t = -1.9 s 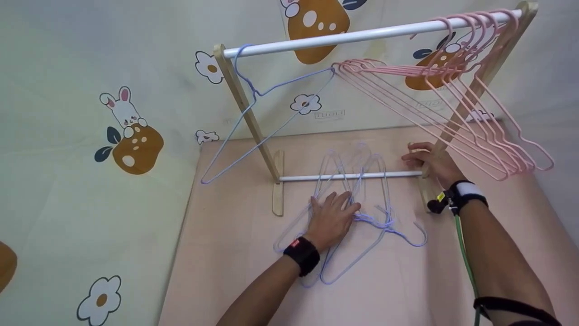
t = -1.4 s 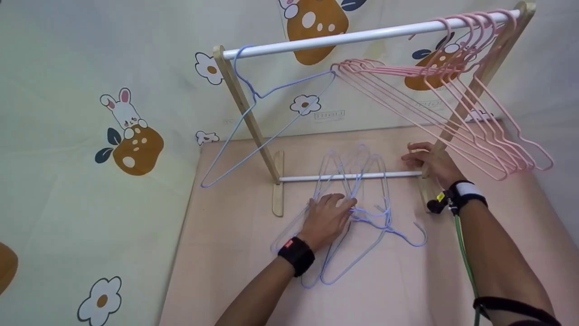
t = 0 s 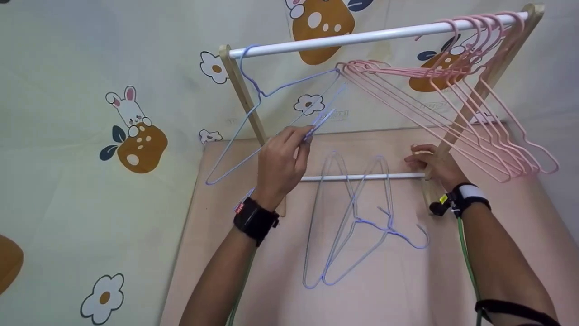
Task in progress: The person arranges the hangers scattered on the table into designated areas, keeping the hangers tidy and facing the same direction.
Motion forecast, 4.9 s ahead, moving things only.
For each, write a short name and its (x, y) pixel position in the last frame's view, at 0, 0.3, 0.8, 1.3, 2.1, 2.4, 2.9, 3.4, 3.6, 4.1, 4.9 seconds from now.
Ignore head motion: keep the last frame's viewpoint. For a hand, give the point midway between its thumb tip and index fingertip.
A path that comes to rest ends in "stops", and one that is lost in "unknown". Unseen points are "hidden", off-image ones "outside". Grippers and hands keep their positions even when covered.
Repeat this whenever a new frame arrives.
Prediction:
blue wire hanger: (295, 148) (284, 136) (275, 118) (270, 113) (275, 117) stops
left hand: (308, 136) (299, 121) (277, 94) (270, 88) (269, 93) (267, 94) (312, 135) (360, 213) (370, 236) (377, 243) (380, 246)

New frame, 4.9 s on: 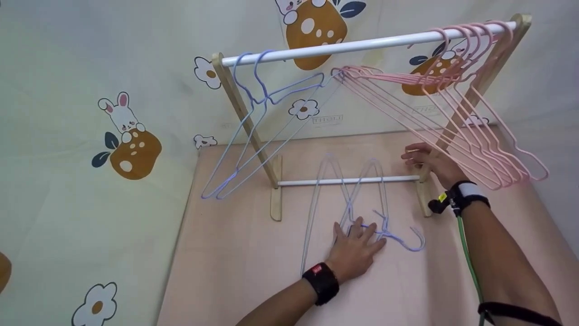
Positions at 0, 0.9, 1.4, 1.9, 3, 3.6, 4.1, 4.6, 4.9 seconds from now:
blue wire hanger: (363, 226) (354, 224) (341, 210) (328, 199) (295, 155) (275, 131) (280, 122) (286, 125) (287, 127)
left hand: (376, 250) (369, 237) (349, 216) (332, 197) (283, 146) (260, 126) (269, 117) (276, 119) (275, 123)

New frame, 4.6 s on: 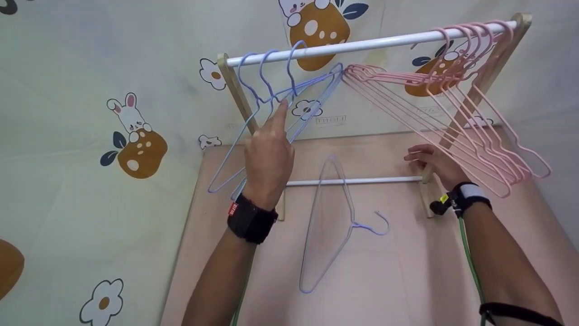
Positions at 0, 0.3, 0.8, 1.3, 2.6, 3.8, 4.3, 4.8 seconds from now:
blue wire hanger: (329, 225) (329, 225) (329, 225) (329, 225) (329, 225) (330, 221) (333, 212) (332, 197)
left hand: (279, 119) (279, 122) (282, 125) (307, 142) (348, 228) (343, 225) (351, 215) (349, 202)

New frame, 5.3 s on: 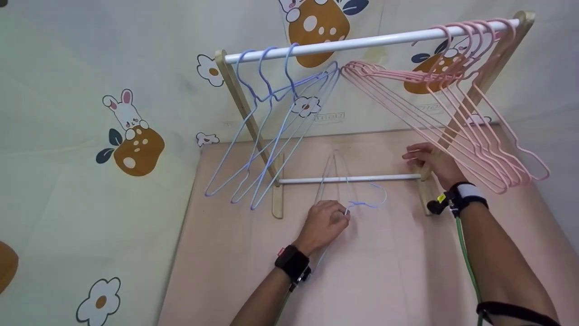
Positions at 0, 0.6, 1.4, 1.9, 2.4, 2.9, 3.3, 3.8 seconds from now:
blue wire hanger: (328, 209) (329, 212) (328, 188) (314, 164) (303, 135) (307, 114) (307, 118) (305, 121)
left hand: (345, 220) (342, 219) (327, 177) (310, 151) (298, 125) (302, 98) (305, 102) (304, 104)

